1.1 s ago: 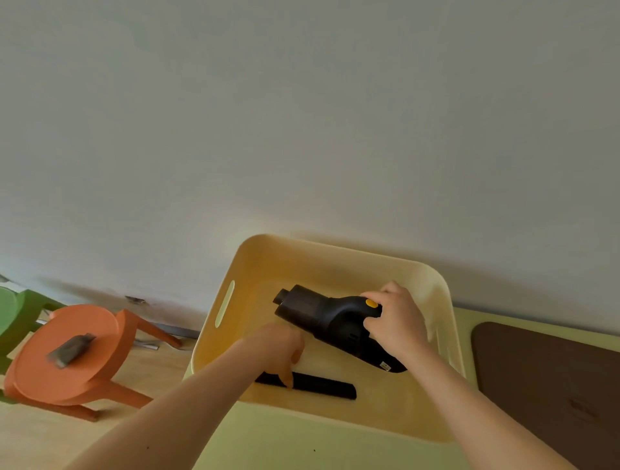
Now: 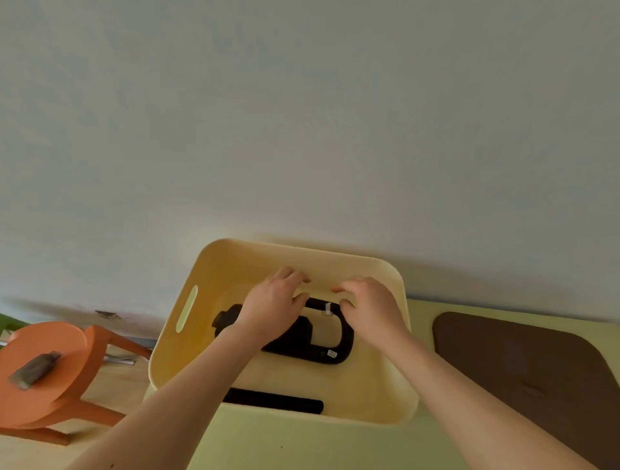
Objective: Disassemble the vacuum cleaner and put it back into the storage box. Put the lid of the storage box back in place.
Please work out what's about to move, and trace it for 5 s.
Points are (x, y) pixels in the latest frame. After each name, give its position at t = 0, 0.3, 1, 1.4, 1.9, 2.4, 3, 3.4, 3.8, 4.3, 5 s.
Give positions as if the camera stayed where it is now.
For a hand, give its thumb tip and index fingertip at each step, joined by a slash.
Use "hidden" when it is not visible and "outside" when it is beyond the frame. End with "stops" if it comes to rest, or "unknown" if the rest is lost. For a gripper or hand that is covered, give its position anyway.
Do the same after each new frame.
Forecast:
brown storage box lid: (528, 386) (528, 386) (528, 386) (525, 396) (537, 401) (540, 396) (532, 355) (417, 324) (312, 314) (298, 318) (297, 324)
left hand: (309, 287)/(311, 271) (393, 290)/(394, 270) (527, 374)/(484, 331) (488, 366)/(442, 330) (495, 356)/(445, 327) (473, 335)/(457, 327) (463, 287)/(446, 265) (352, 284)/(316, 239) (233, 281)/(201, 246) (218, 278)/(192, 252) (212, 285)/(195, 286)
right hand: (344, 296)/(331, 284) (437, 303)/(419, 290) (589, 397)/(586, 372) (591, 414)/outside (598, 395)/outside (610, 420)/outside outside (551, 331)/(544, 334) (432, 312)/(428, 326) (405, 314)/(406, 328) (399, 320)/(395, 331)

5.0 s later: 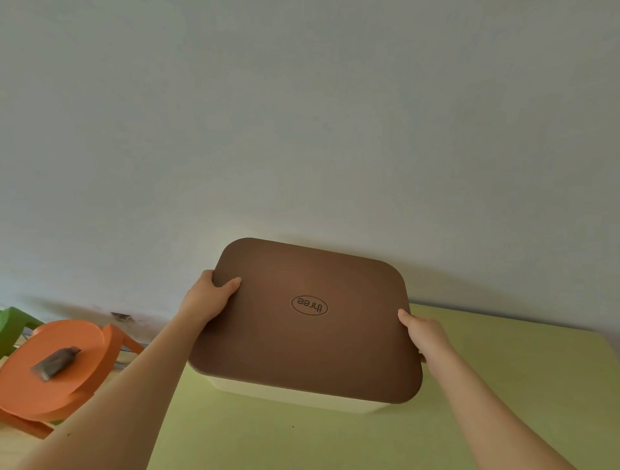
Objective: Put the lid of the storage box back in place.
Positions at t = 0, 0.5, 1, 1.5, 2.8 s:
left hand: (238, 275)/(221, 278) (233, 283)/(207, 272) (245, 264)/(223, 247) (245, 240)/(244, 245) (229, 263)/(213, 281)
right hand: (399, 312)/(395, 323) (399, 317)/(410, 325) (390, 290)/(403, 287) (391, 274)/(390, 279) (389, 280)/(394, 301)

